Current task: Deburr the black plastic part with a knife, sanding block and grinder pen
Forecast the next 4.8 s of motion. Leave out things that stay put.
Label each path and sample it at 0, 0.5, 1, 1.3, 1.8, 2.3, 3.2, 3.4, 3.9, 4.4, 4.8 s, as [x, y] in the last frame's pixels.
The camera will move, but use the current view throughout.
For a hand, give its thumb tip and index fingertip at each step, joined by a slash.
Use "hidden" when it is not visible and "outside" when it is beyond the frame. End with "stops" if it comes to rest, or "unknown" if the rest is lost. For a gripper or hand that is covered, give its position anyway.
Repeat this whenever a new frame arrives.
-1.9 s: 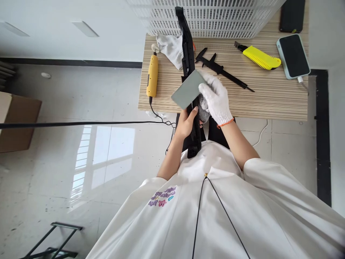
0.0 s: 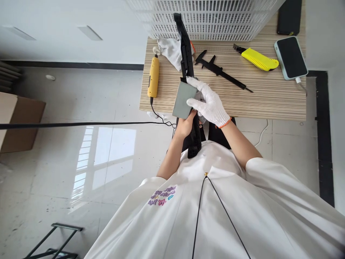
gray and white sanding block: [184, 100] [186, 98] [185, 100] [186, 98] [185, 99] [185, 98] [188, 90] [185, 95] [185, 98] [185, 97] [187, 89]
right hand: [189, 97]/[189, 77] [189, 96]/[191, 75] [190, 98]/[189, 76] [189, 97]/[189, 75] [190, 97]/[189, 77] [191, 95]/[192, 75] [192, 93]/[194, 72] [190, 96]/[191, 75] [189, 97]/[190, 76] [190, 96]/[191, 74] [192, 93]/[195, 71]

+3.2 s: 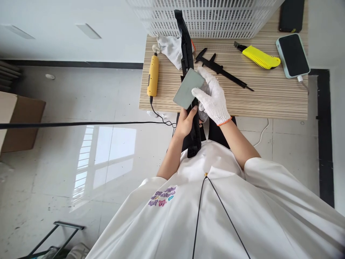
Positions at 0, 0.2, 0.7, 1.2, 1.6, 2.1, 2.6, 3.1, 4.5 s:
gray and white sanding block: [189, 89] [186, 94] [186, 97] [186, 96] [188, 88] [189, 87] [186, 96] [185, 98] [185, 99]
right hand: [193, 92]/[195, 71] [191, 95]/[192, 73] [190, 96]/[191, 75] [191, 95]/[192, 73] [193, 92]/[196, 70] [191, 93]/[194, 71] [190, 95]/[192, 72] [189, 96]/[191, 73] [189, 96]/[189, 75]

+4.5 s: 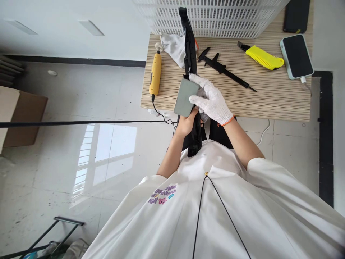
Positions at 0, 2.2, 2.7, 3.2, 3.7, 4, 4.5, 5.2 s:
long black plastic part: [191, 70] [191, 70] [191, 70] [190, 71] [190, 70] [189, 67] [191, 93] [188, 96]
gray and white sanding block: [186, 98] [187, 97] [187, 96] [188, 95] [187, 94] [189, 89] [189, 89] [214, 80]
left hand: [199, 104]/[198, 110] [199, 104]/[198, 109] [199, 104]/[198, 107] [200, 104]/[198, 109] [199, 104]/[197, 109] [198, 108]/[195, 104] [202, 138]/[196, 125] [203, 132]/[197, 124]
right hand: [190, 95]/[190, 74] [192, 93]/[193, 73] [193, 91]/[196, 70] [193, 93]/[194, 73] [192, 93]/[193, 73] [194, 91]/[197, 68] [196, 90]/[197, 66] [214, 85]/[221, 59]

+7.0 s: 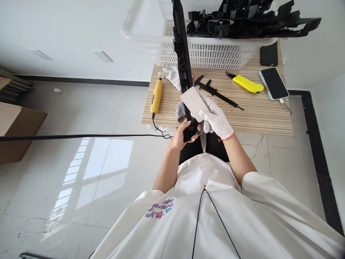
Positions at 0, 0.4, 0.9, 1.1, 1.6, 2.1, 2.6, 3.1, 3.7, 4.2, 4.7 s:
long black plastic part: [184, 72] [183, 74] [190, 74] [191, 74] [193, 71] [193, 78] [189, 82] [190, 87] stops
gray and white sanding block: [195, 104] [192, 107] [193, 101] [194, 102] [197, 96] [198, 95] [191, 103] [189, 109] [194, 100] [191, 105] [190, 105]
left hand: [192, 120]/[197, 121] [187, 115]/[198, 123] [191, 114]/[200, 121] [192, 113]/[200, 121] [193, 112]/[200, 120] [191, 113]/[200, 119] [191, 117]/[201, 124] [191, 119]/[200, 127] [190, 117]/[201, 125] stops
right hand: [201, 107]/[200, 93] [199, 109]/[197, 95] [198, 106]/[197, 103] [199, 103]/[198, 104] [201, 100]/[200, 103] [199, 103]/[198, 103] [196, 108]/[197, 107] [194, 111]/[196, 111] [199, 105]/[200, 107] [196, 107]/[197, 108] [196, 107]/[197, 108]

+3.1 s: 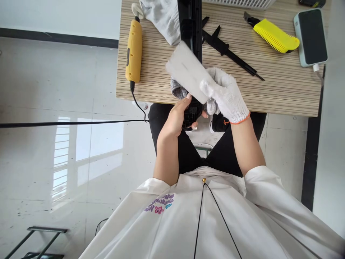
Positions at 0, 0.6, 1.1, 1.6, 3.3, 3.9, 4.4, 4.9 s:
long black plastic part: [191, 27] [185, 23] [185, 26] [186, 28] [184, 41] [188, 32] [178, 47] [194, 103]
gray and white sanding block: [190, 73] [199, 53] [193, 64] [191, 65] [203, 47] [188, 68] [197, 51] [188, 55]
left hand: [192, 90]/[204, 104] [191, 87]/[205, 101] [191, 87]/[205, 99] [191, 85]/[204, 100] [191, 86]/[204, 100] [191, 87]/[205, 101] [189, 83]/[205, 100] [192, 85]/[203, 102]
right hand: [199, 74]/[201, 78] [207, 64]/[207, 70] [202, 67]/[203, 72] [202, 68]/[203, 73] [211, 58]/[206, 62] [206, 64]/[202, 71] [211, 58]/[205, 59] [202, 58]/[201, 65]

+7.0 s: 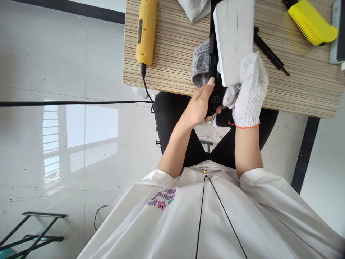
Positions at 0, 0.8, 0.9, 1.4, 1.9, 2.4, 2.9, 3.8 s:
long black plastic part: [213, 40] [212, 46] [211, 46] [213, 44] [204, 32] outside outside outside
gray and white sanding block: [235, 37] [231, 28] [229, 28] [231, 29] [224, 23] [214, 17] [212, 28] [212, 34]
left hand: [213, 67]/[223, 97] [215, 69]/[223, 99] [216, 69]/[223, 98] [211, 68]/[223, 99] [206, 67]/[216, 96] [201, 62]/[207, 94] [200, 65]/[204, 96] [202, 66]/[207, 93]
right hand: [238, 48]/[224, 65] [232, 47]/[231, 51] [231, 43]/[231, 50] [234, 41]/[237, 57] [229, 34]/[225, 54] [218, 33]/[217, 52] [216, 38]/[213, 53] [209, 48]/[212, 59]

